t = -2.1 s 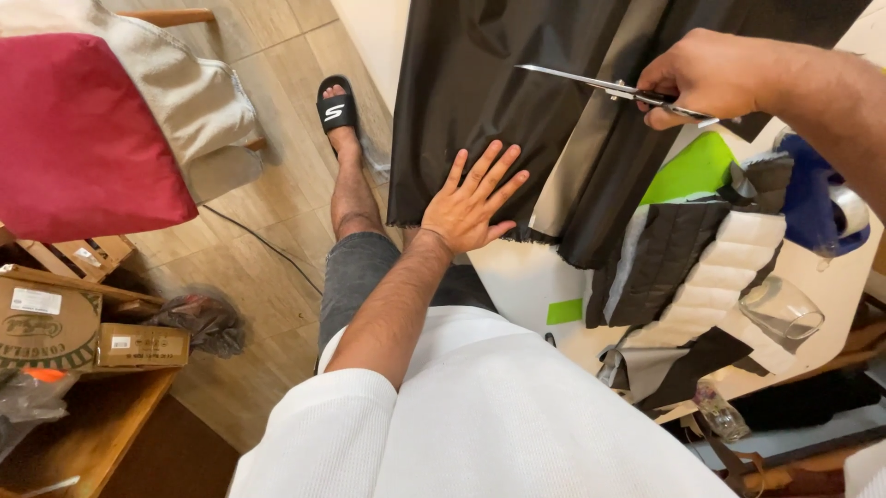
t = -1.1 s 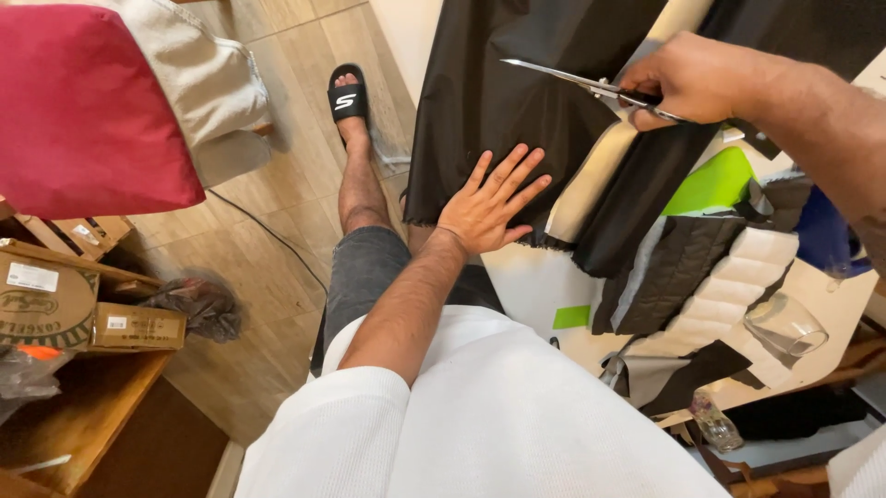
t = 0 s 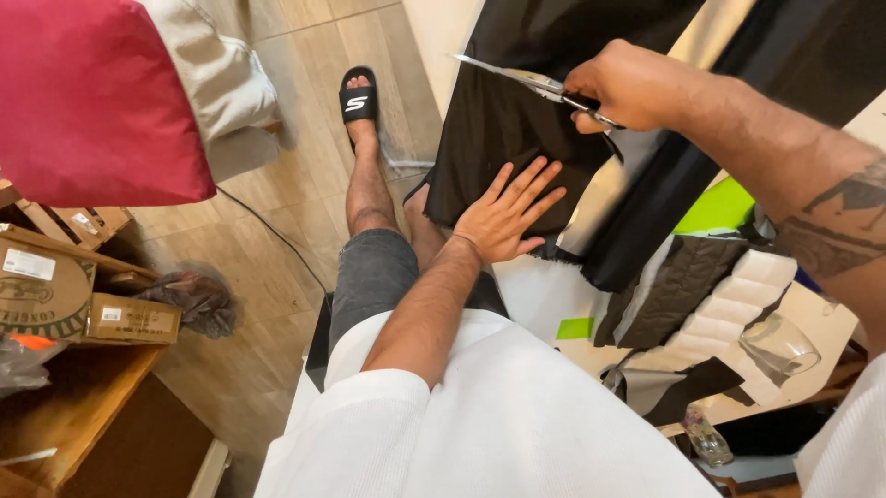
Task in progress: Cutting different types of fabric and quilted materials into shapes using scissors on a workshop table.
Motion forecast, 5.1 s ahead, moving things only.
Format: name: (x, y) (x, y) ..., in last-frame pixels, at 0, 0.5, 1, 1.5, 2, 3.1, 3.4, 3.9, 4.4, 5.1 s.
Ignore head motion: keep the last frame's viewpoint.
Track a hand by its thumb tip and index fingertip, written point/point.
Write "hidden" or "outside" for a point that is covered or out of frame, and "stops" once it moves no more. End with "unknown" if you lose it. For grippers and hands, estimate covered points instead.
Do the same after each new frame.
large metal scissors: (547, 87) (529, 58) (597, 286) (545, 323) (508, 340) (514, 324) (504, 317) (507, 311) (498, 304) (483, 272)
black fabric square with frayed edge: (501, 155) (508, 150) (502, 152) (499, 154) (511, 173) (518, 184) (517, 184) (518, 183) (516, 185) (523, 178)
left hand: (543, 244)/(567, 186) (545, 244)/(570, 186) (542, 244)/(556, 187) (520, 206)/(542, 175) (543, 198)/(585, 156) (554, 225)/(601, 167) stops
right hand: (581, 120)/(590, 108) (549, 102)/(563, 89) (548, 300)/(555, 291) (487, 318)/(499, 312) (478, 353)/(503, 332) (500, 313)/(496, 315) (475, 318)/(491, 308) (490, 305)/(489, 297) (477, 289)/(473, 290) (443, 256)/(454, 267)

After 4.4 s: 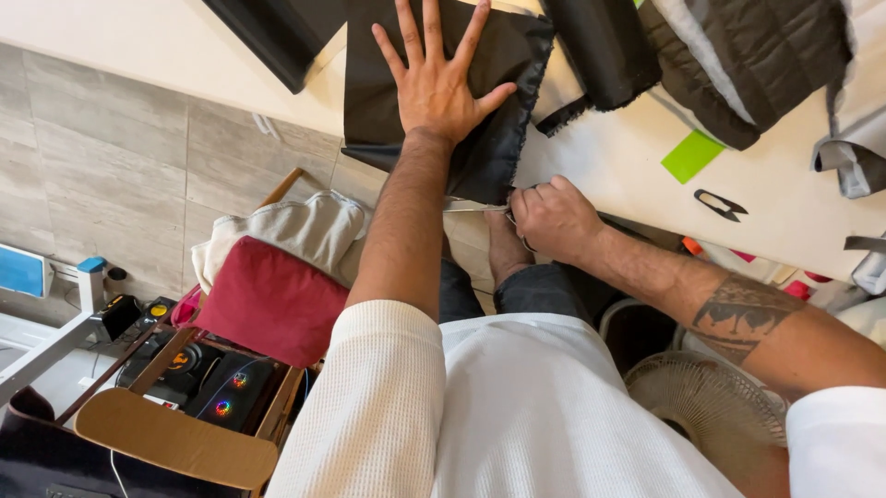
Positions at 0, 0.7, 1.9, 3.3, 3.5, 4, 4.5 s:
large metal scissors: (496, 208) (468, 196) (548, 266) (767, 167) (884, 122) outside outside
black fabric square with frayed edge: (443, 100) (445, 90) (441, 97) (402, 141) (424, 158) (498, 207) (697, 179)
left hand: (518, 83)/(484, 1) (517, 82)/outside (490, 57)/outside (404, 100)/(361, 80) (434, 143)/(388, 135) (517, 200)/(508, 202) (742, 190)/(716, 188)
right hand: (524, 204)/(526, 207) (475, 205)/(493, 205) (544, 299)/(550, 274) (715, 223)/(757, 197) (812, 161)/(874, 136) outside (768, 184)/(754, 184)

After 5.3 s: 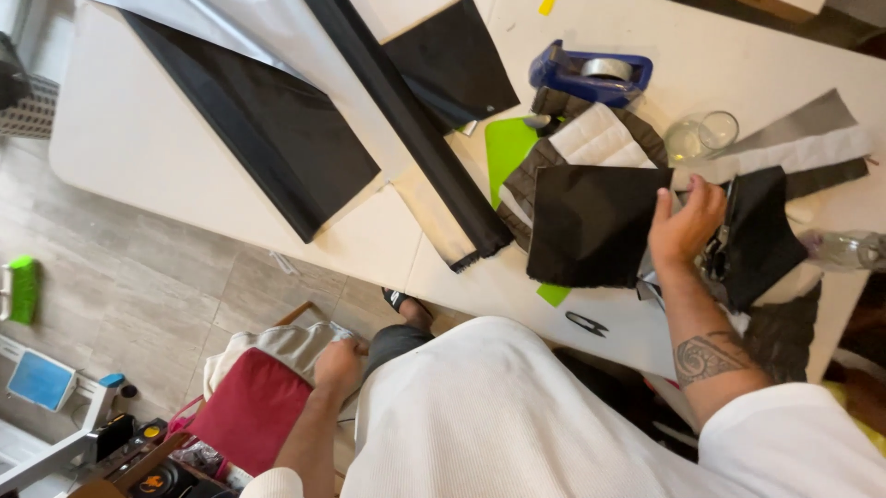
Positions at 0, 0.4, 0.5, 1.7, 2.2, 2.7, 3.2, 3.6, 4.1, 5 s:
large metal scissors: (723, 242) (723, 242) (723, 242) hidden (532, 304) (487, 270) (466, 233) (485, 264) (494, 261) (557, 170)
black and silver fabric sheet on a roll: (270, 90) (270, 90) (270, 90) (252, 114) (247, 51) (184, 67) (220, 118) (241, 107) (234, 102) (212, 98)
brown quilted panel with slot: (540, 166) (540, 166) (540, 166) (540, 166) (540, 166) (540, 166) (540, 166) (540, 166) (540, 166) (565, 147)
left hand: (363, 346)/(362, 351) (353, 355)/(360, 354) (364, 338)/(370, 337) (337, 239)/(321, 212) (318, 83)/(286, 45) (172, 169)/(169, 162) (128, 231)/(111, 220) (198, 239)/(148, 233) (193, 267)/(175, 259) (197, 281)/(171, 273)
right hand: (661, 189)/(691, 179) (567, 348)/(571, 337) (599, 340)/(605, 333) (748, 263)/(742, 255) (518, 330)/(528, 330) (474, 293)/(486, 288) (460, 273)/(469, 252) (469, 301)/(484, 282) (486, 286)/(496, 266) (548, 194)/(565, 175)

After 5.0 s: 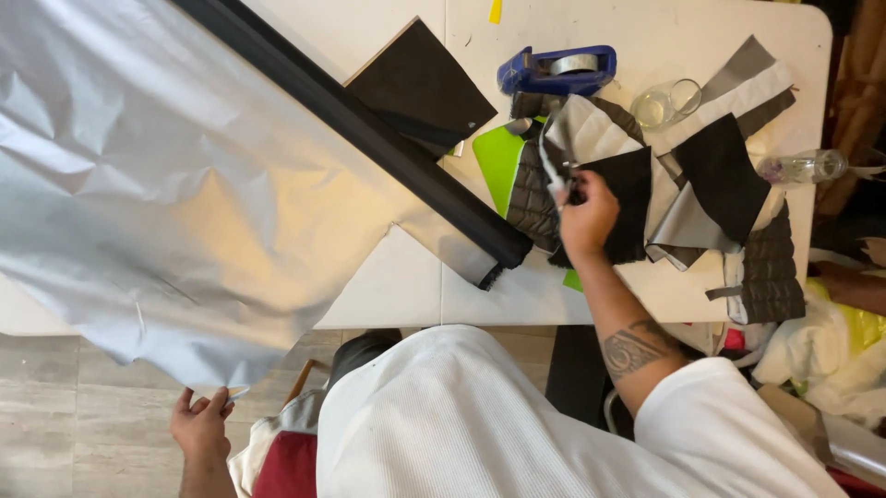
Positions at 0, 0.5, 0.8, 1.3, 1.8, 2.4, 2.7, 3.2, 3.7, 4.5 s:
large metal scissors: (569, 169) (771, 126) (652, 119) (247, 230) (163, 281) (297, 269) (294, 275) (299, 273) (343, 336) (306, 349)
black and silver fabric sheet on a roll: (194, 194) (212, 191) (210, 213) (209, 226) (199, 205) (212, 207) (219, 205) (209, 211) (222, 211) (212, 216)
brown quilted panel with slot: (565, 145) (640, 164) (572, 206) (310, 258) (235, 290) (248, 285) (245, 288) (238, 297) (234, 300) (223, 304)
left hand: (223, 387)/(188, 388) (230, 384)/(196, 383) (234, 392)/(202, 391) (252, 379)/(245, 379) (254, 381)/(253, 378) (248, 355)/(229, 358) (252, 357)/(227, 360) (237, 365)/(236, 372) (243, 370)/(233, 378) (228, 378)/(220, 387)
right hand: (563, 193)/(577, 172) (697, 145)/(721, 139) (596, 159)/(616, 138) (247, 277)/(252, 247) (160, 312)/(177, 293) (300, 290)/(305, 265) (298, 297)/(301, 271) (298, 300)/(308, 276) (344, 367)/(344, 360) (290, 369)/(295, 376)

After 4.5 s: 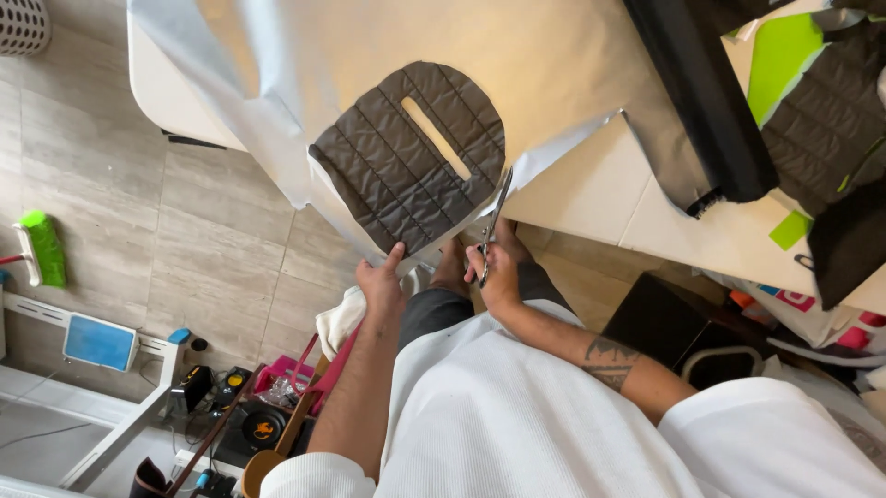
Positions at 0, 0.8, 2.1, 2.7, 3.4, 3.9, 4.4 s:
large metal scissors: (489, 232) (492, 234) (516, 210) (526, 179) (533, 117) (508, 42) (411, 41)
black and silver fabric sheet on a roll: (429, 41) (430, 49) (420, 48) (431, 39) (422, 31) (428, 14) outside
brown quilted panel with slot: (411, 156) (413, 158) (415, 158) (420, 159) (422, 159) (439, 153) (423, 149)
left hand: (403, 240)/(387, 247) (404, 242)/(388, 245) (409, 238)/(391, 245) (410, 239)/(393, 239) (412, 240)/(397, 239) (421, 246)/(410, 246) (419, 238)/(410, 241)
right hand: (469, 249)/(469, 258) (470, 255)/(470, 259) (505, 239)/(506, 239) (519, 211)/(520, 214) (540, 150)/(546, 148) (538, 65)/(537, 58) (442, 24)/(443, 22)

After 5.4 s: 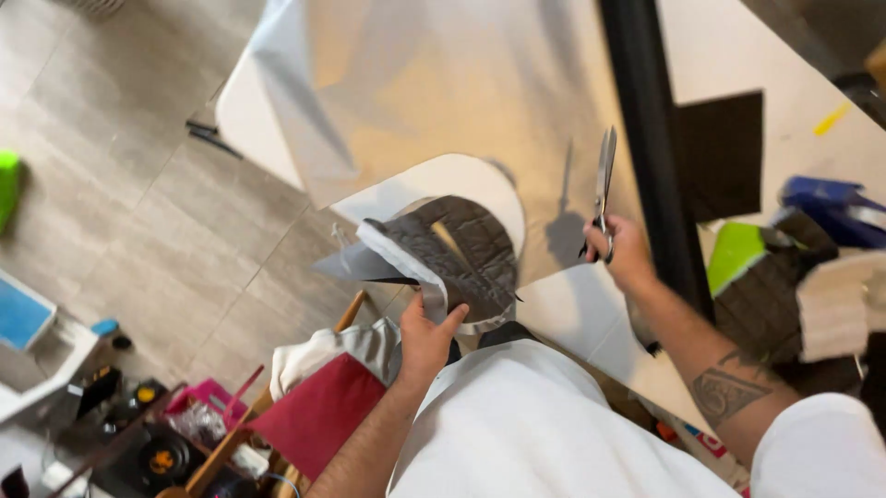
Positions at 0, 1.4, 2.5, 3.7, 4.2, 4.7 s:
large metal scissors: (602, 205) (732, 386) (710, 363) (509, 262) (498, 244) (471, 238)
brown quilted panel with slot: (457, 256) (763, 262) (716, 227) (366, 103) (357, 97) (347, 86)
rounded silver fabric piece: (357, 263) (766, 248) (743, 234) stops
left hand: (466, 307)/(451, 294) (706, 249)/(703, 209) (608, 234)/(612, 217) (316, 159)/(300, 150) (337, 187)/(332, 147) (298, 175)/(262, 144)
right hand: (585, 228)/(585, 233) (705, 400)/(700, 398) (689, 381)/(684, 382) (493, 287)/(496, 288) (484, 272)/(487, 268) (459, 267)/(458, 261)

